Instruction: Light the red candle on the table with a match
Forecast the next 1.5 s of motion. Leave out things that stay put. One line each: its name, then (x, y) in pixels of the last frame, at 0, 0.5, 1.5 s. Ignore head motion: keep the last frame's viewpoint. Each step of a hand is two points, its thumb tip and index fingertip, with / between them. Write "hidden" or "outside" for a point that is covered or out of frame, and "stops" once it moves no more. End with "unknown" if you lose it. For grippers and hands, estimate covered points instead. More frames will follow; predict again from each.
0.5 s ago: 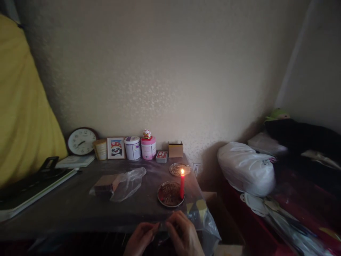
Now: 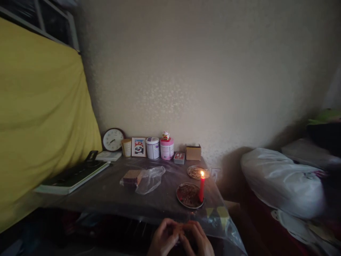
left hand: (179, 231)/(177, 228) (179, 231)/(177, 229) (180, 238)/(179, 230)

